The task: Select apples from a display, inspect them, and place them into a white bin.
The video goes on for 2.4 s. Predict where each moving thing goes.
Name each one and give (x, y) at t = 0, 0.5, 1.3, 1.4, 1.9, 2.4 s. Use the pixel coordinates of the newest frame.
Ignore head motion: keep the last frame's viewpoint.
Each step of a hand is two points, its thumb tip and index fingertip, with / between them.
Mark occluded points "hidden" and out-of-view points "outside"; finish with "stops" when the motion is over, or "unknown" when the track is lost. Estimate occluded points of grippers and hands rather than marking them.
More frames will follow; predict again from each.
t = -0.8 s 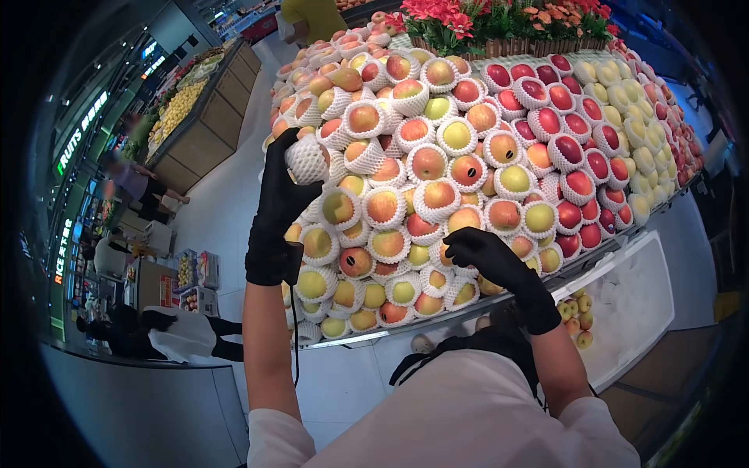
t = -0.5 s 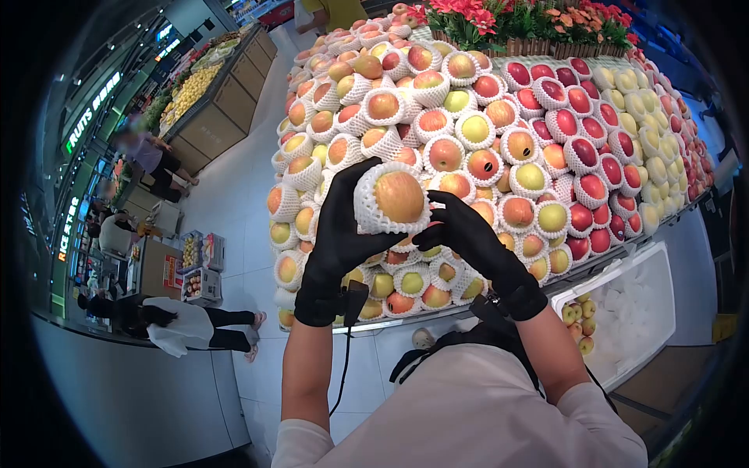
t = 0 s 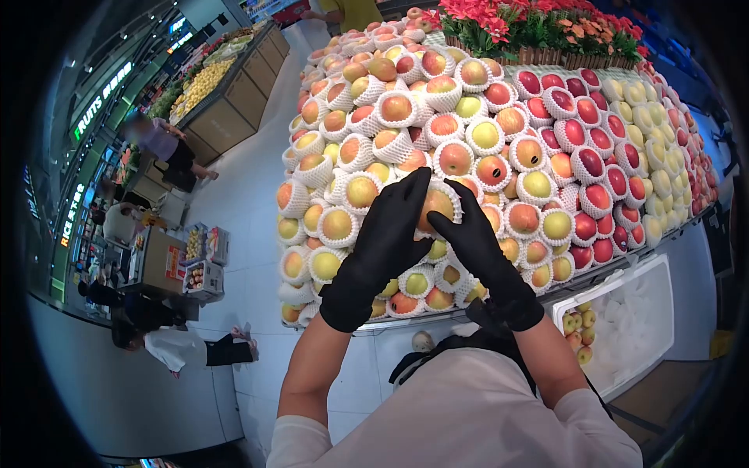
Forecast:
red-yellow apple in white foam net: (435, 207) (324, 138) (325, 136) (324, 136) (314, 140) (314, 140)
left hand: (429, 243)/(431, 174) (326, 153)/(320, 117) (329, 157)/(315, 120) (331, 158)/(314, 124) (341, 239)/(328, 219) (358, 269)/(353, 247)
right hand: (429, 219)/(447, 183) (474, 237)/(481, 207) (489, 246)/(489, 225) (485, 246)/(484, 227) (460, 246)/(457, 237) (499, 292)/(495, 292)

